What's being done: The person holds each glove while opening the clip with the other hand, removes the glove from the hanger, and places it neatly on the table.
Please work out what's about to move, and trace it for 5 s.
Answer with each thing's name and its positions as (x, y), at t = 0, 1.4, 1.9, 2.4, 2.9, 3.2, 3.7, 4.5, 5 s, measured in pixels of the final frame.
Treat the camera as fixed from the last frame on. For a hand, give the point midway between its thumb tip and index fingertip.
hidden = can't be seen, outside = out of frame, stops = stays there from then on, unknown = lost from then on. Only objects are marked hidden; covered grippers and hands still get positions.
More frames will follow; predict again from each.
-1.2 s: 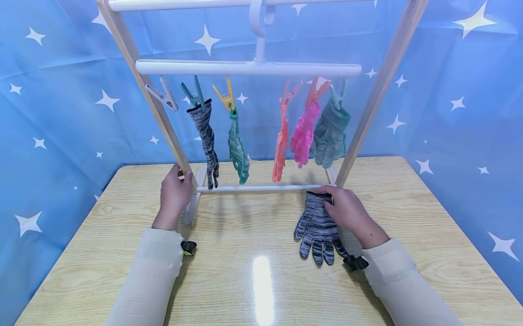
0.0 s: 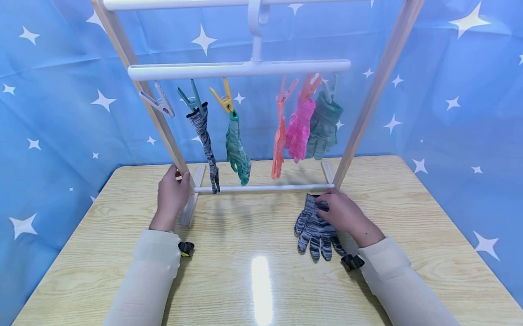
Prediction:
right hand: (323, 208) (316, 215) stops

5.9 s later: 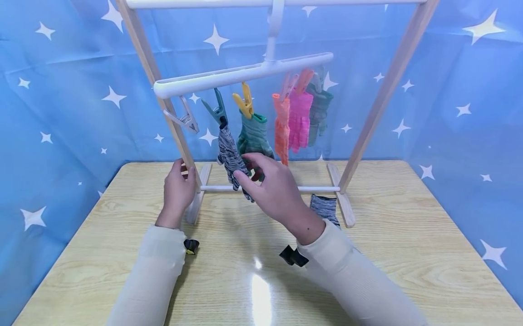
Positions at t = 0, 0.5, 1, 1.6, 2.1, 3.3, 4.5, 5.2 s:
black and grey knit glove: (232, 159) (234, 160) (239, 161) (245, 166) (249, 169) (258, 165) stops
teal clothes clip: (217, 110) (217, 110) (217, 110) (217, 110) (217, 110) (217, 110) (249, 124) (252, 125)
left hand: (195, 162) (196, 162) (195, 161) (196, 162) (196, 162) (206, 138) (237, 121) (248, 126)
right hand: (245, 165) (247, 166) (253, 170) (267, 187) (268, 191) (278, 186) (275, 188) (271, 191)

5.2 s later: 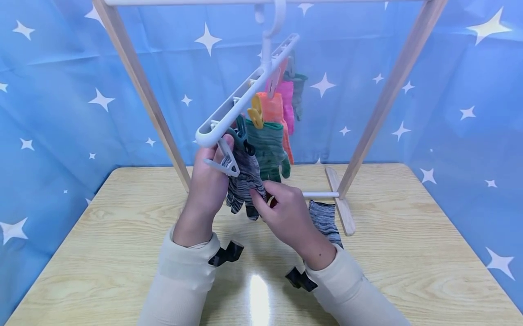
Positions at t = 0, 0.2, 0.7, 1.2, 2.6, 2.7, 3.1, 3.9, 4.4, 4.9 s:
black and grey knit glove: (246, 180) (245, 185) (251, 184) (251, 192) (250, 199) (251, 200) stops
teal clothes clip: (240, 135) (241, 138) (243, 139) (247, 142) (246, 146) (246, 145) (245, 145) (243, 145) (237, 143) (236, 142)
left hand: (240, 132) (241, 136) (244, 133) (250, 142) (248, 144) (246, 144) (245, 143) (242, 142) (242, 132) (238, 138)
right hand: (266, 201) (263, 203) (258, 195) (257, 185) (256, 183) (256, 183) (255, 183) (255, 186) stops

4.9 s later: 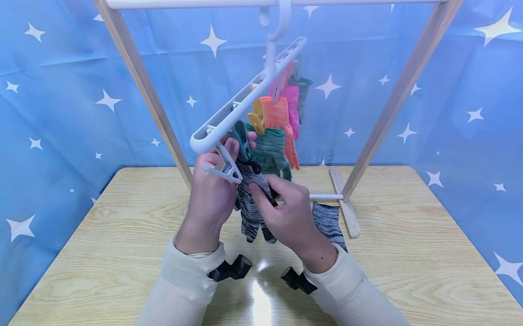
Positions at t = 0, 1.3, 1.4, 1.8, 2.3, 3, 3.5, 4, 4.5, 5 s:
black and grey knit glove: (253, 203) (262, 214) (264, 215) (268, 227) (269, 229) stops
teal clothes clip: (241, 142) (239, 140) (239, 141) (239, 141) (239, 141) (228, 133) (215, 119) stops
left hand: (243, 138) (243, 132) (244, 132) (243, 131) (244, 129) (232, 121) (223, 137) (188, 151) (174, 151) (175, 148)
right hand: (258, 189) (275, 205) (280, 207) (282, 216) (283, 217) (278, 217) (284, 219) (282, 218) stops

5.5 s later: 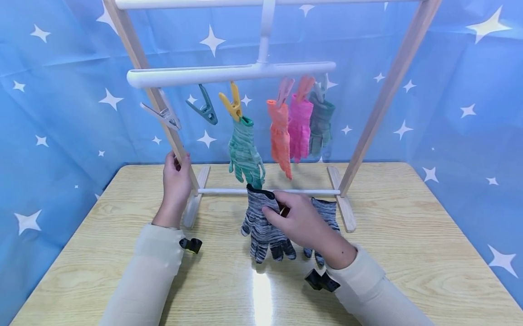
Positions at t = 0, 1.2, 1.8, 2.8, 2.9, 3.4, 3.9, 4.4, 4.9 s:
black and grey knit glove: (265, 225) (261, 231) (262, 233) (269, 231) (269, 231) (272, 231) stops

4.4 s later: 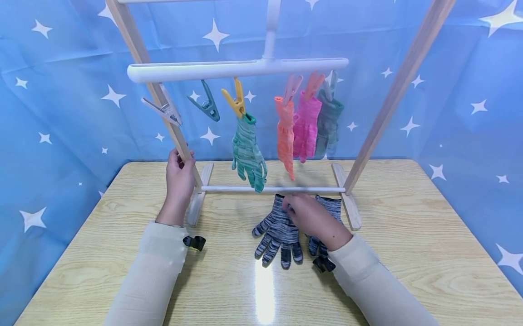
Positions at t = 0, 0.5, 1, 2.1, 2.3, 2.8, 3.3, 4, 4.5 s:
right hand: (291, 212) (290, 216) (291, 217) (292, 217) (292, 217) (288, 211) (290, 186) (285, 165) (265, 152)

